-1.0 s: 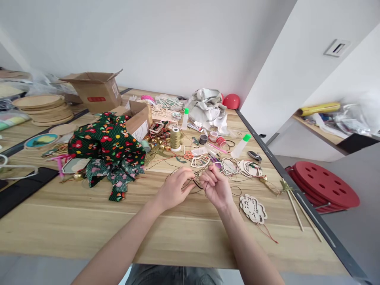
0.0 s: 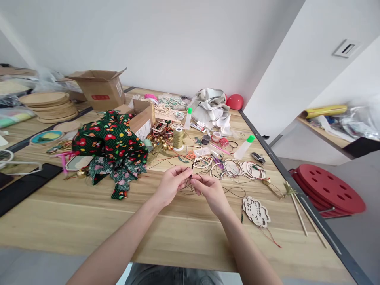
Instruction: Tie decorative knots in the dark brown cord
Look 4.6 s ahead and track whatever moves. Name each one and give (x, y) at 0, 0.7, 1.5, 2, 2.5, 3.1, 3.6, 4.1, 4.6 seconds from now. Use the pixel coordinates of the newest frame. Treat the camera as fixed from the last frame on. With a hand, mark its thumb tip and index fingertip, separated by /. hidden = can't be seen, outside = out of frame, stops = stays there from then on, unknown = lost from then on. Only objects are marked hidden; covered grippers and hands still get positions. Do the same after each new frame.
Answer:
dark brown cord: (192, 176) (193, 176) (194, 177) (191, 178) (188, 174) (181, 175) (188, 175) stops
left hand: (193, 170)/(191, 176) (194, 172)/(193, 177) (195, 177)/(195, 178) (191, 172)/(190, 175) (193, 171)/(193, 174) (177, 161)/(174, 163) (185, 166)/(183, 167) (187, 171)/(187, 170) (192, 172)/(190, 173)
right hand: (192, 181)/(190, 181) (192, 180)/(191, 180) (194, 178)/(192, 180) (212, 169)/(214, 169) (187, 182)/(187, 184) unknown

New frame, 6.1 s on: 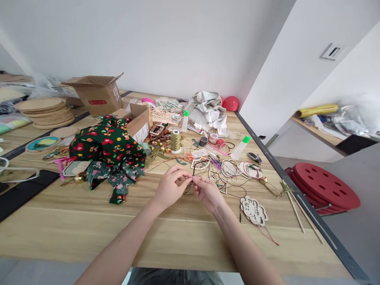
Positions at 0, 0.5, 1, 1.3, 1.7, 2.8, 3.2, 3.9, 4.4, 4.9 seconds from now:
dark brown cord: (192, 178) (193, 178) (190, 178) (190, 177) (195, 180) (199, 175) (197, 176) (191, 174) (184, 175) (187, 176)
left hand: (190, 178)/(192, 179) (189, 181)/(192, 180) (189, 184)/(190, 186) (188, 184)/(189, 186) (193, 185)/(193, 180) (172, 175)/(177, 167) (198, 185)/(197, 185) (192, 174)/(194, 177) (183, 167)/(184, 168) (187, 170)/(189, 171)
right hand: (193, 178)/(194, 179) (193, 176)/(194, 178) (192, 180)/(192, 180) (194, 178)/(193, 180) (206, 171)/(205, 172) (208, 168)/(207, 170) (199, 172)/(199, 174) (194, 176)/(194, 176) (186, 185)/(192, 167) (192, 183)/(196, 169)

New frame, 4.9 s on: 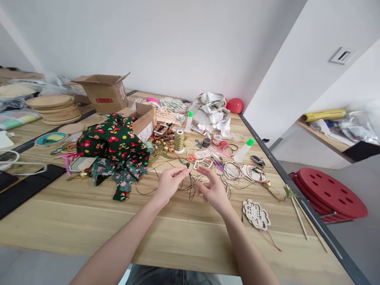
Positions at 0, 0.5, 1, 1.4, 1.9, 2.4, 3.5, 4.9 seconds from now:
left hand: (191, 170)/(192, 171) (190, 173)/(191, 175) (191, 175)/(189, 178) (193, 173)/(190, 176) (192, 172)/(193, 172) (192, 173)/(192, 170) (187, 171)/(184, 185) (190, 169)/(194, 173)
right hand: (196, 183)/(199, 169) (197, 179)/(193, 178) (197, 182)/(192, 178) (196, 178)/(192, 178) (196, 177)/(190, 179) (193, 181)/(190, 180) (218, 168)/(217, 179) (216, 168)/(218, 178)

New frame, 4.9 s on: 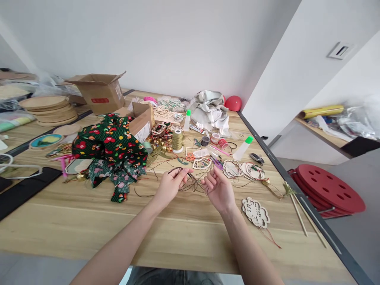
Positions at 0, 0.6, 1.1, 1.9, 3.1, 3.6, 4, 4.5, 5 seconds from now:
dark brown cord: (191, 179) (189, 178) (193, 179) (199, 181) (201, 180) (201, 180) (202, 179) (194, 180) (193, 185)
left hand: (189, 169)/(193, 173) (190, 169)/(190, 179) (195, 181)/(190, 176) (200, 190)/(201, 203) (197, 184)/(199, 184) (208, 198)/(207, 212) (198, 183)/(199, 183) (193, 180)/(193, 184) (195, 181)/(194, 187)
right hand: (214, 167)/(216, 178) (196, 178)/(192, 177) (193, 182)/(192, 185) (200, 174)/(200, 178) (204, 172)/(204, 174) (204, 171)/(203, 174) (207, 171)/(210, 180) (197, 177)/(194, 182) (196, 178)/(196, 181)

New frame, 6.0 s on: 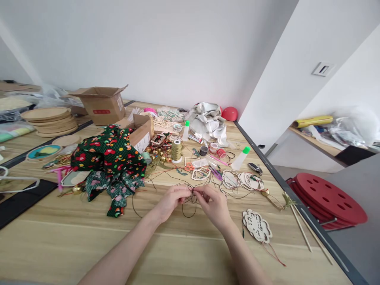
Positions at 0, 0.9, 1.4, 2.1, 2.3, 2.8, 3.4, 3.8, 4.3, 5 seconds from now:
dark brown cord: (192, 196) (191, 194) (188, 189) (188, 189) (187, 189) (194, 191) (194, 191) (199, 193) (191, 194) (190, 191)
left hand: (193, 193)/(189, 201) (192, 184)/(193, 191) (178, 175)/(181, 178) (172, 171)/(176, 172) (181, 176)/(184, 178) (194, 191)/(197, 200) (175, 176)/(175, 170) (197, 198)/(200, 199) (196, 189)/(196, 196) (194, 186)/(193, 190)
right hand: (197, 193)/(193, 193) (198, 191)/(196, 192) (224, 183)/(223, 187) (226, 179)/(231, 175) (201, 187)/(204, 180) (199, 184)/(195, 195) (212, 178)/(208, 184) (204, 181)/(198, 187) (190, 197)/(192, 202) (199, 193)/(197, 201)

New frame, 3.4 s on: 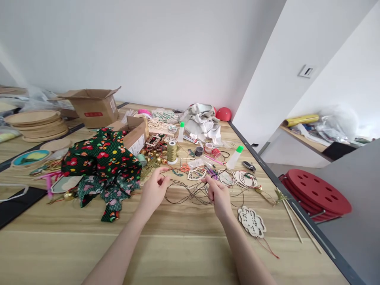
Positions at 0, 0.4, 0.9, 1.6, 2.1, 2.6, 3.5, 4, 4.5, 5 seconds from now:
left hand: (170, 178)/(171, 171) (193, 198)/(196, 199) (191, 189)/(192, 196) (189, 186)/(189, 191) (189, 188)/(190, 191) (187, 189)/(189, 194) (191, 189)/(189, 194) (188, 184)/(186, 188) stops
right hand: (207, 177)/(203, 184) (199, 181)/(194, 187) (186, 197)/(188, 202) (194, 192)/(193, 201) (198, 185)/(195, 183) (194, 185)/(187, 190) (188, 195)/(181, 193) (187, 193)/(180, 187) (188, 196)/(181, 187) (187, 193)/(185, 195)

